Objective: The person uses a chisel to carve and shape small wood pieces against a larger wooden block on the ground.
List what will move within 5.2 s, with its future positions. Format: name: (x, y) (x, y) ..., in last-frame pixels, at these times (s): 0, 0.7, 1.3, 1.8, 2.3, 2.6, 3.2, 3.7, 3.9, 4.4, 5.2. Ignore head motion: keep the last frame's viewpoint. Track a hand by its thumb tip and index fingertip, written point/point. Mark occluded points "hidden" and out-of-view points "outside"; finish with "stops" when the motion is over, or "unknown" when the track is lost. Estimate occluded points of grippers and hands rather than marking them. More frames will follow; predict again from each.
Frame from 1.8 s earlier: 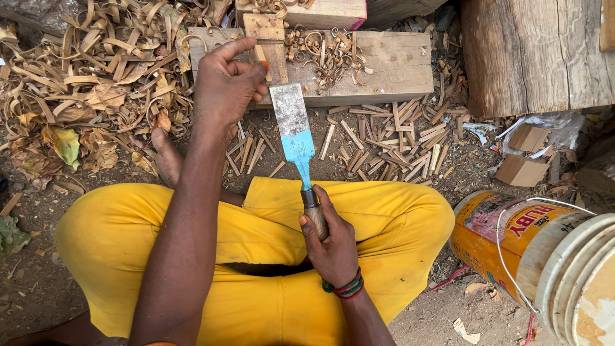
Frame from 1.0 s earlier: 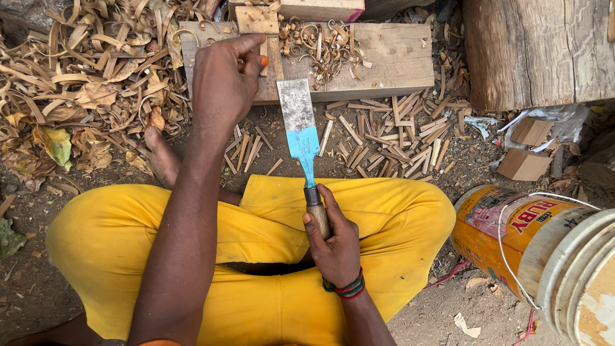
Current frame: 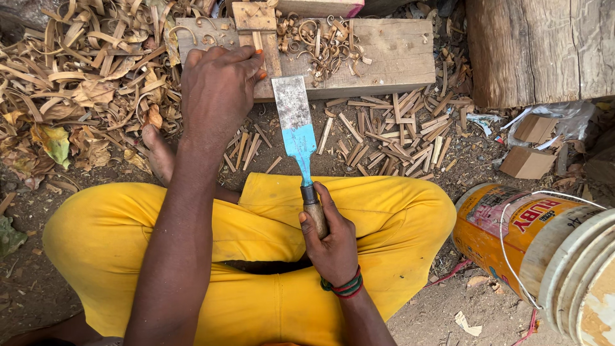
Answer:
wide blue chisel with wooden handle: (301, 151) (292, 149) (284, 148) (284, 147) (290, 145) (295, 141) (286, 139) (280, 130) (269, 106) (266, 109) (285, 147)
left hand: (250, 74)/(258, 58) (246, 79)/(259, 64) (243, 82)/(256, 58) (244, 83)/(257, 57) (246, 80)/(258, 55) (243, 77)/(257, 56) (238, 72)/(249, 45) (288, 113)/(286, 96) (276, 87)/(273, 74) (220, 61)/(247, 51) (249, 69)/(254, 61)
right hand: (302, 215)/(315, 184) (295, 213)/(307, 180) (286, 215)/(296, 181) (286, 215)/(297, 180) (297, 203)/(300, 181) (305, 195)/(309, 179) (290, 198)/(297, 165) (278, 191)/(284, 164) (264, 163)/(268, 150) (263, 168)/(277, 133) (290, 211)/(295, 176)

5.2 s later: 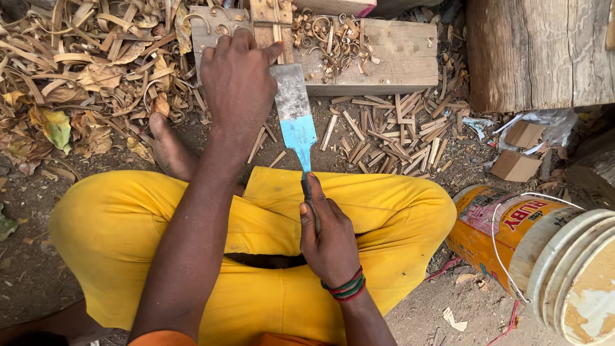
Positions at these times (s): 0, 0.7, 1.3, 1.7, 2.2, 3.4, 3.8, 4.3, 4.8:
wide blue chisel with wooden handle: (301, 143) (296, 151) (290, 143) (291, 143) (290, 145) (300, 142) (301, 140) (291, 137) (284, 107)
left hand: (263, 63)/(269, 55) (257, 64)/(265, 55) (254, 64)/(270, 48) (255, 64)/(272, 46) (255, 63)/(271, 47) (258, 65)/(272, 43) (261, 57)/(272, 44) (290, 100)/(294, 88) (290, 84)/(298, 81)
right hand: (303, 207)/(309, 173) (297, 213)/(304, 179) (294, 210)/(301, 177) (293, 210)/(301, 177) (293, 210)/(300, 178) (311, 199)/(313, 179) (314, 194)/(314, 174) (295, 196)/(301, 165) (283, 174)/(290, 142)

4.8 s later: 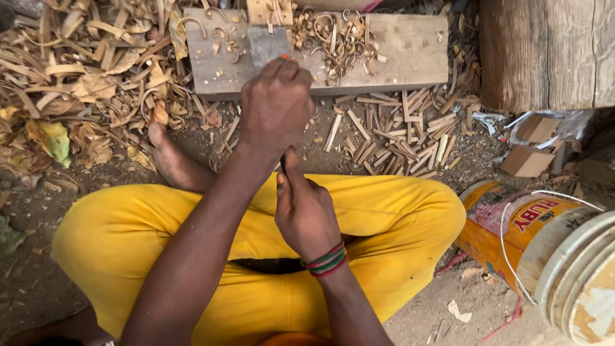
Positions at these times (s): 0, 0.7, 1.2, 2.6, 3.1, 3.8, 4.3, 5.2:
wide blue chisel with wooden handle: (283, 108) (306, 147) (296, 142) (330, 148) (325, 148) (298, 151) (297, 147) (295, 142)
left hand: (288, 82)/(297, 79) (253, 58)/(264, 41) (255, 58)/(268, 41) (275, 74)/(285, 55) (273, 75)/(285, 52) (262, 81)/(276, 26) (265, 77)/(276, 26) (314, 122)/(332, 97)
right hand: (282, 180)/(289, 146) (311, 210)/(316, 181) (302, 208)/(306, 173) (324, 211)/(336, 179) (320, 212)/(331, 181) (303, 220)/(311, 185) (301, 218)/(310, 181) (300, 202)/(304, 174)

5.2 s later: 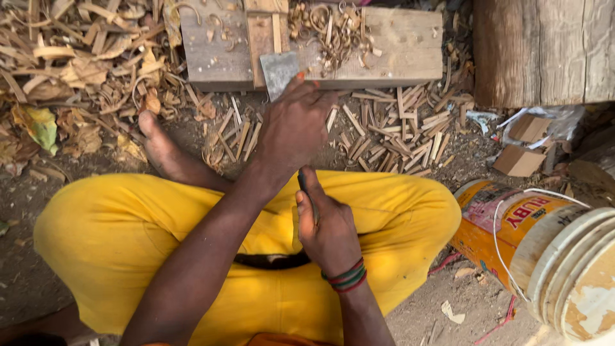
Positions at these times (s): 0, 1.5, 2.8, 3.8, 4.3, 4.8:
wide blue chisel with wooden handle: (296, 136) (290, 103) (300, 137) (312, 141) (314, 147) (320, 147)
left hand: (316, 117)/(334, 92) (297, 64)/(320, 63) (303, 114)/(299, 110) (264, 59)/(281, 38) (275, 67)/(280, 38) (277, 61)/(283, 33)
right hand: (300, 198)/(305, 170) (288, 177)/(296, 143) (303, 209)/(311, 171) (317, 210)/(322, 179) (322, 214)/(326, 186) (327, 214)/(331, 186)

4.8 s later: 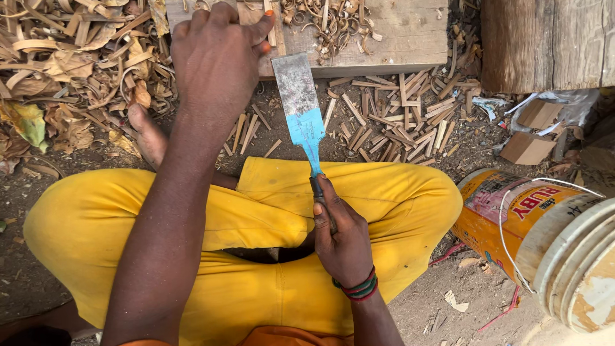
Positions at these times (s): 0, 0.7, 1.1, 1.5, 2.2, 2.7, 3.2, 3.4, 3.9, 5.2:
wide blue chisel with wooden handle: (308, 137) (296, 132) (294, 132) (295, 132) (294, 132) (286, 127) (275, 86) (269, 82) (308, 134) (279, 89)
left hand: (264, 50)/(269, 20) (251, 58)/(268, 15) (252, 62)/(266, 17) (253, 60)/(267, 16) (259, 58)/(276, 17) (327, 123)/(329, 138) (320, 79)/(323, 94) (319, 61)/(333, 77) (246, 47)/(265, 24) (282, 53)/(282, 48)
right hand: (317, 206)/(321, 177) (306, 204)/(310, 174) (306, 204)/(309, 175) (305, 203)/(309, 174) (301, 212)/(304, 170) (292, 205)/(299, 167) (278, 159)/(280, 122) (276, 157)/(279, 116) (314, 202)/(320, 172) (279, 156)/(284, 120)

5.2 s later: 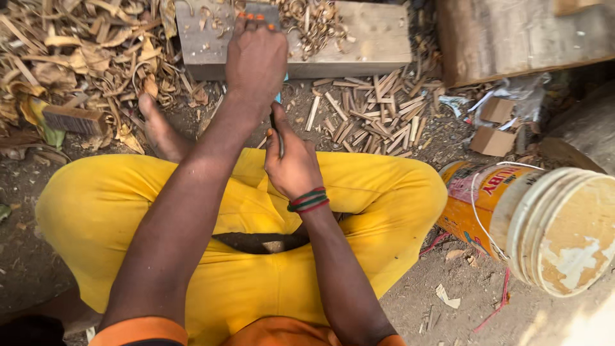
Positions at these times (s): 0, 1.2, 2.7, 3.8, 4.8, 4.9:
wide blue chisel with wooden handle: (271, 77) (272, 80) (315, 109) (288, 116) stops
left hand: (272, 47)/(272, 44) (274, 66)/(271, 62) (255, 52)/(274, 28) (252, 54)/(266, 11) stops
right hand: (272, 135)/(276, 102) (272, 136)/(277, 106) (308, 170)/(322, 141) (300, 176)/(305, 146) stops

